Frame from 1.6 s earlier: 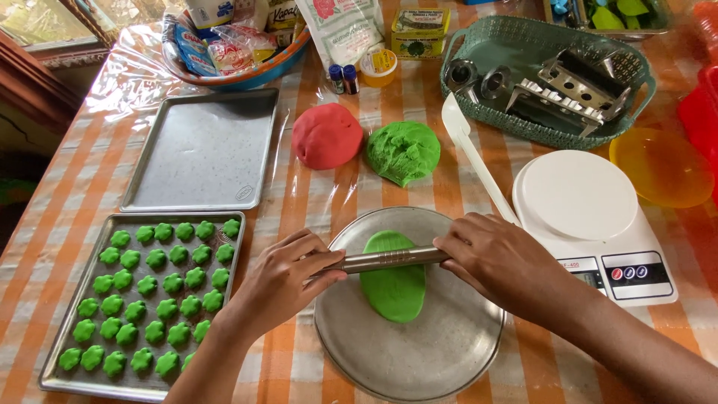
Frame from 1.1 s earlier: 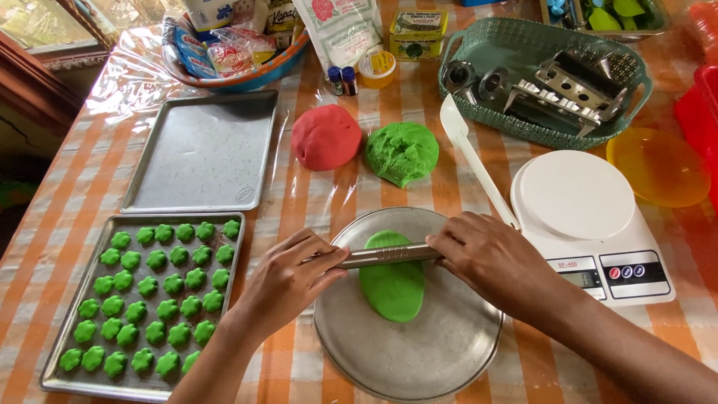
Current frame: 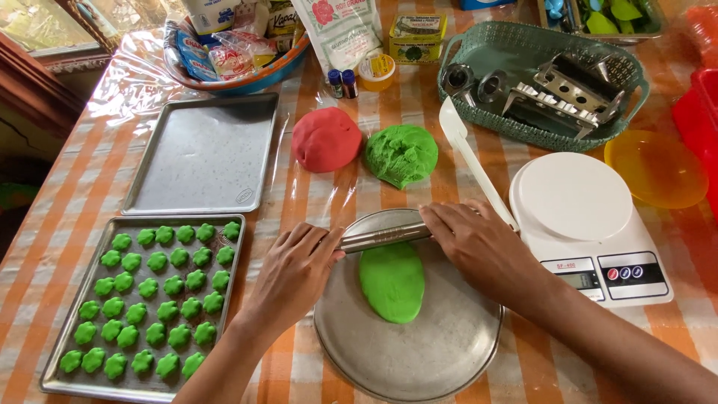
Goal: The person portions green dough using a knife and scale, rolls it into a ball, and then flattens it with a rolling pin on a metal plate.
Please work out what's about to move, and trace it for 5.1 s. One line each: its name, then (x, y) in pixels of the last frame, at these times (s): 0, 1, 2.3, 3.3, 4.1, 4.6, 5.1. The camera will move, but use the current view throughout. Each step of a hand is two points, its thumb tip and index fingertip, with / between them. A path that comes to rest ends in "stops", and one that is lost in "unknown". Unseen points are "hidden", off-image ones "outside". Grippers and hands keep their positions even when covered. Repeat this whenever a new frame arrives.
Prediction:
metal rolling pin: (384, 237) (383, 227) (390, 257) (387, 268) (387, 273) (387, 280) (390, 282)
left hand: (339, 251)/(344, 232) (337, 246)/(341, 222) (348, 279)/(345, 261) (354, 290)/(348, 264) (350, 289)/(350, 251) (346, 293)/(344, 282) (339, 301)/(355, 275)
right hand: (445, 239)/(423, 217) (458, 227)/(428, 206) (442, 265)/(442, 249) (437, 278)/(438, 265) (428, 288)/(417, 244) (441, 287)/(431, 270) (445, 291)/(428, 253)

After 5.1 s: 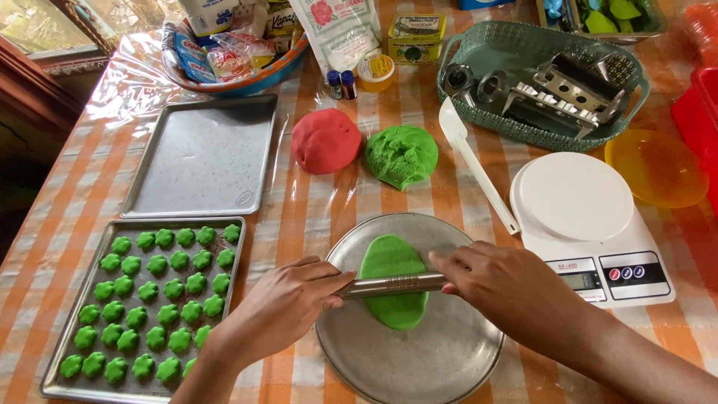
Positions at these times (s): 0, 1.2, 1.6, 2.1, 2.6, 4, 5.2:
metal rolling pin: (390, 285) (392, 271) (389, 272) (392, 278) (391, 283) (392, 309) (391, 284)
flat oval of green dough: (394, 282) (390, 265) stops
left hand: (339, 304)/(356, 278) (334, 286)/(351, 262) (345, 287)/(347, 262) (344, 296)/(353, 274) (344, 295)/(346, 267) (352, 326)/(351, 317) (352, 299)/(350, 288)
right hand: (446, 293)/(429, 255) (440, 277)/(433, 259) (433, 278)/(425, 247) (441, 286)/(436, 267) (436, 287)/(427, 249) (460, 319)/(452, 299) (443, 302)/(436, 276)

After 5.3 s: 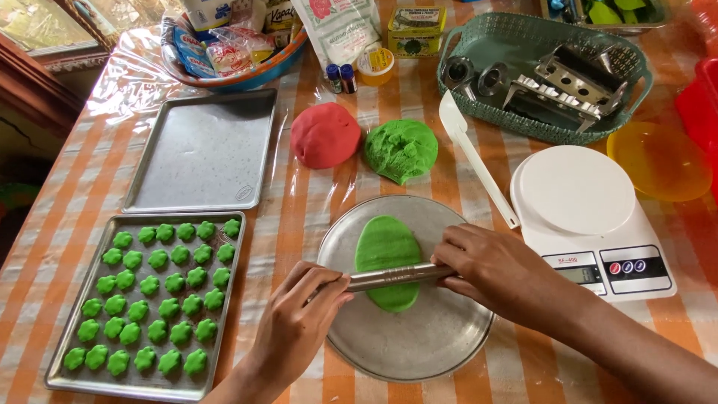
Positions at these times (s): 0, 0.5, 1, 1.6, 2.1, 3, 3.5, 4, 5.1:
metal rolling pin: (389, 276) (389, 268) (388, 259) (387, 252) (384, 248) (384, 238) (381, 231) (380, 226) (382, 242)
left hand: (350, 292)/(349, 278) (350, 288)/(347, 262) (337, 277)/(347, 248) (338, 268)/(344, 243) (332, 265)/(343, 242) (338, 264)/(339, 224) (334, 243)/(339, 230) (329, 242)/(338, 234) (329, 260)/(338, 221)
right hand: (439, 285)/(445, 271) (445, 286)/(427, 243) (441, 263)/(426, 231) (441, 256)/(428, 231) (449, 248)/(425, 229) (435, 253)/(425, 210) (447, 234)/(425, 217) (450, 224)/(430, 209) (436, 248)/(421, 210)

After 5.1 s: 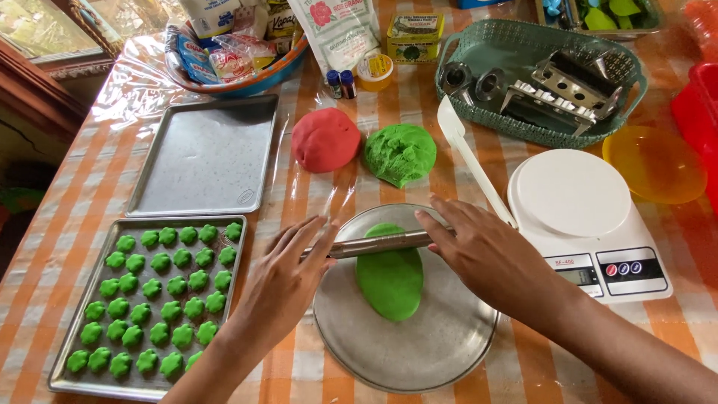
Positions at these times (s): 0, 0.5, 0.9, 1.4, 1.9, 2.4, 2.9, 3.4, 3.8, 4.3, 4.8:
metal rolling pin: (381, 244) (383, 246) (383, 248) (384, 259) (386, 262) (387, 270) (388, 282) (388, 290) (389, 291) (386, 308) (384, 316)
left hand: (329, 262)/(338, 223) (311, 272)/(343, 241) (339, 271)/(340, 235) (329, 276)/(335, 254) (340, 273)/(345, 254) (336, 285)/(348, 253) (347, 301)/(347, 267) (343, 299)/(350, 287) (341, 306)/(352, 281) (345, 312)/(349, 312) (350, 322)/(349, 322)
right hand: (434, 249)/(420, 212) (468, 247)/(422, 225) (449, 249)/(423, 223) (451, 256)/(436, 248) (434, 267)/(421, 245) (435, 276)/(424, 246) (434, 306)/(437, 273) (466, 284)/(449, 293) (471, 290)/(432, 272) (455, 302)/(450, 307) (460, 313)/(447, 311)

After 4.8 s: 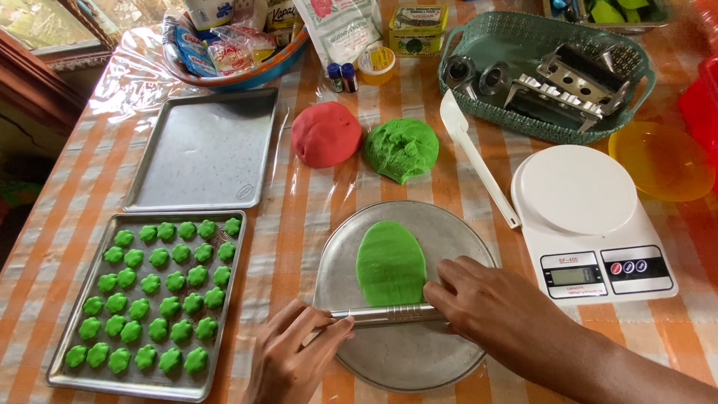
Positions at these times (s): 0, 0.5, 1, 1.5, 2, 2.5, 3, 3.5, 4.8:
metal rolling pin: (384, 314) (391, 306) (392, 295) (389, 288) (393, 275) (388, 263) (388, 257) (386, 250) (384, 233)
left hand: (349, 320)/(348, 320) (348, 314)/(350, 304) (345, 307)/(350, 277) (341, 301)/(347, 276) (348, 291)/(346, 270) (343, 281)/(344, 246) (340, 274)/(342, 251) (339, 269)/(341, 245) (337, 252)/(340, 226)
right hand: (461, 311)/(447, 309) (447, 321)/(448, 304) (448, 309)/(445, 292) (471, 280)/(451, 280) (447, 293)/(433, 253) (444, 272)/(434, 244) (441, 263)/(433, 239) (439, 256)/(433, 236) (445, 233)/(430, 213)

